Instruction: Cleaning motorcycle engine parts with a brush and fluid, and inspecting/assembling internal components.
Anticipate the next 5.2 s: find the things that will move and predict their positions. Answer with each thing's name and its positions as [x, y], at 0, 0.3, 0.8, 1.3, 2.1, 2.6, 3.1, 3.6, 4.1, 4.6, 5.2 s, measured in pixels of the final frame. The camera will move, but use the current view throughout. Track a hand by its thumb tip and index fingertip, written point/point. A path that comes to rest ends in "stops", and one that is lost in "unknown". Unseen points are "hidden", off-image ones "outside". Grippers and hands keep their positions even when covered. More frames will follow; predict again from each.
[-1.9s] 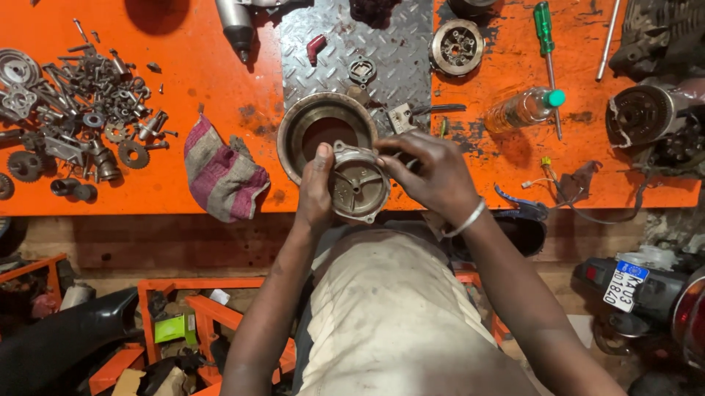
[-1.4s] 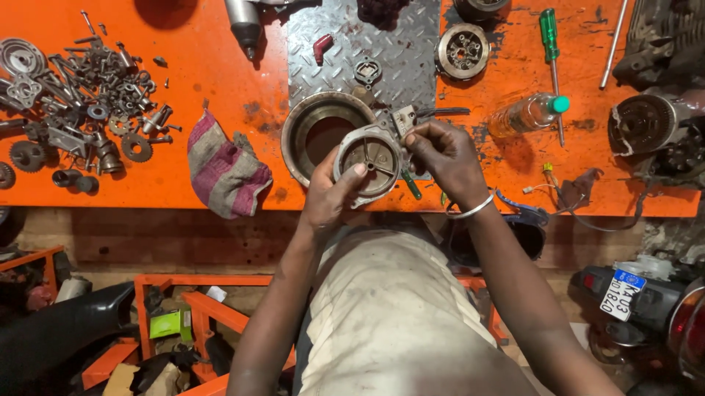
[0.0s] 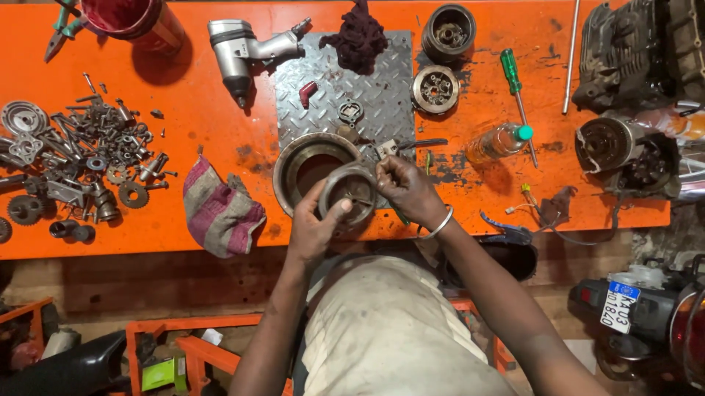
round finned metal engine cover: [349, 197] [335, 189] [344, 210] [335, 224] [299, 198] [281, 186] [290, 193] [306, 192] [298, 196] [300, 186] [295, 185]
left hand: [349, 203]/[346, 178] [331, 195]/[329, 172] [346, 212]/[343, 184] [333, 208]/[328, 196] [261, 186]/[300, 159] [258, 180]/[276, 152] [276, 194]/[283, 158] [277, 182]/[302, 158] [272, 172]/[314, 163] [250, 166]/[299, 157] [264, 173]/[283, 157]
right hand: [378, 180]/[381, 180] [384, 184]/[385, 173] [348, 183]/[341, 172] [332, 192]/[350, 190] [321, 172]/[318, 161] [287, 211]/[286, 189] [303, 204]/[304, 204] [318, 181]/[321, 182] [306, 180]/[307, 160] [307, 221]/[304, 202] [300, 215]/[301, 205]

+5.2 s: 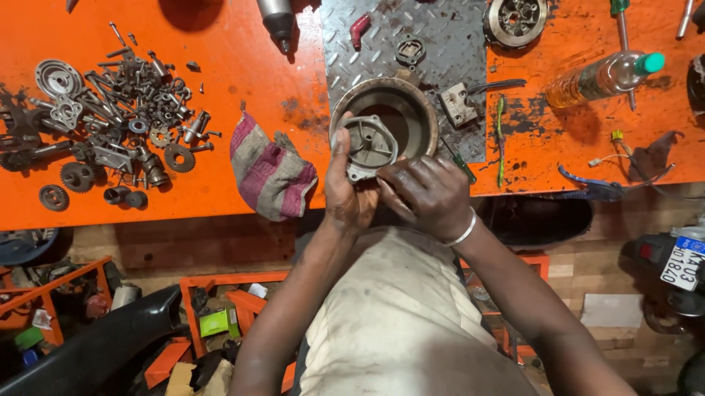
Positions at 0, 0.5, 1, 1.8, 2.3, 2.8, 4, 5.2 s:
round finned metal engine cover: [368, 146] [368, 159] [369, 152] [370, 156] [374, 153] [373, 151] [369, 146] [381, 162]
left hand: [335, 134]/[352, 113] [337, 125]/[354, 128] [331, 124]/[347, 130] [351, 123]/[346, 137] [339, 120]/[371, 122] [341, 122]/[349, 135] [324, 124]/[353, 129] [340, 134]/[368, 134]
right hand: [381, 181]/[384, 170] [385, 162]/[389, 154] [404, 149]/[406, 140] [390, 167]/[393, 155] [401, 150]/[403, 147] [392, 156]/[399, 148] [433, 139]/[439, 125] [393, 187]/[381, 165]

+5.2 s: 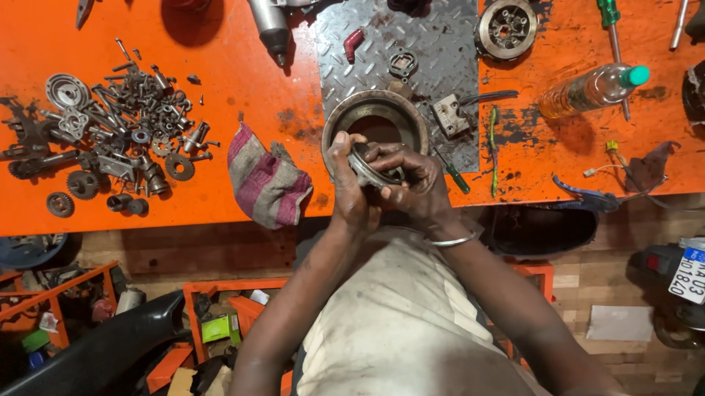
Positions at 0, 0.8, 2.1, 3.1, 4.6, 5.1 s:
round finned metal engine cover: [372, 167] [369, 167] [381, 144] [368, 155] [354, 149] [341, 139]
dirty green toothbrush: [493, 151] [493, 151] [493, 151] [493, 151] [449, 150] [387, 165]
left hand: [333, 140]/[362, 141] [322, 138]/[356, 138] [351, 139]/[363, 137] [346, 167]/[352, 147] [324, 142]/[351, 129] [312, 135]/[335, 123]
right hand: [382, 190]/[373, 170] [371, 194]/[364, 154] [402, 119]/[402, 120] [394, 142]/[391, 130] [470, 184]/[470, 167] [402, 177]/[394, 152]

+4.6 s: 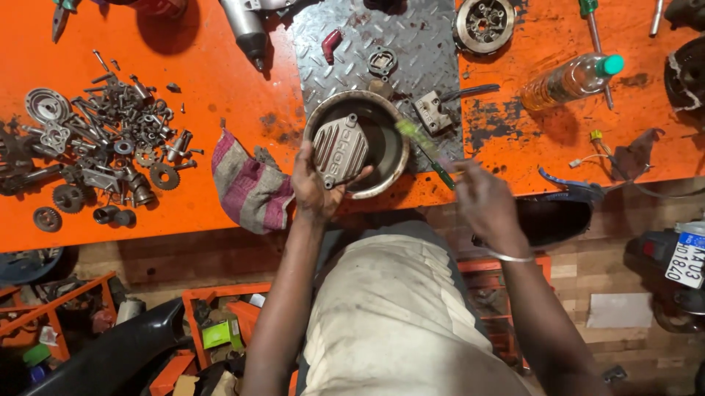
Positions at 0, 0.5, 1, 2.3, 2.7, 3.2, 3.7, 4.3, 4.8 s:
round finned metal engine cover: [340, 150] [327, 140] [351, 145] [363, 149] [360, 152] [363, 147] [362, 153] [362, 130] [366, 136]
dirty green toothbrush: [430, 148] [372, 160] [365, 172] [354, 176] [384, 147] [355, 145] [366, 130] [350, 153] [375, 170]
left hand: [309, 145]/[336, 130] [298, 138]/[320, 124] [322, 136]/[343, 118] [343, 122]/[373, 116] [338, 123]/[363, 124] [342, 121]/[367, 126] [348, 125]/[371, 121] [338, 108]/[373, 113] [340, 120]/[380, 117]
right hand: [458, 179]/[457, 161] [390, 175]/[381, 151] [385, 200]/[379, 165] [368, 216]/[367, 178] [391, 171]/[392, 151] [370, 198]/[364, 160] [376, 177]/[375, 138] [375, 208]/[373, 189] [390, 214]/[386, 185]

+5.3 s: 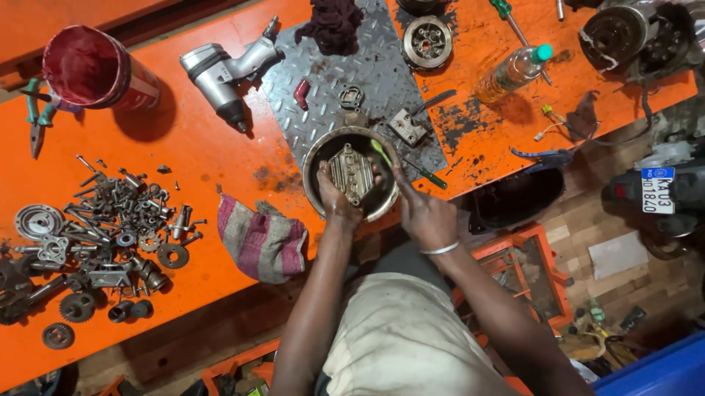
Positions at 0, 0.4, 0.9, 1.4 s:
dirty green toothbrush: [387, 160] [391, 181] [376, 177] [389, 173]
left hand: [318, 168]/[345, 155] [329, 165]/[339, 158] [346, 169]/[333, 166] [340, 164]/[336, 159]
right hand: [400, 199]/[392, 171] [408, 222]/[400, 187] [392, 213]/[384, 176] [407, 216]/[397, 186]

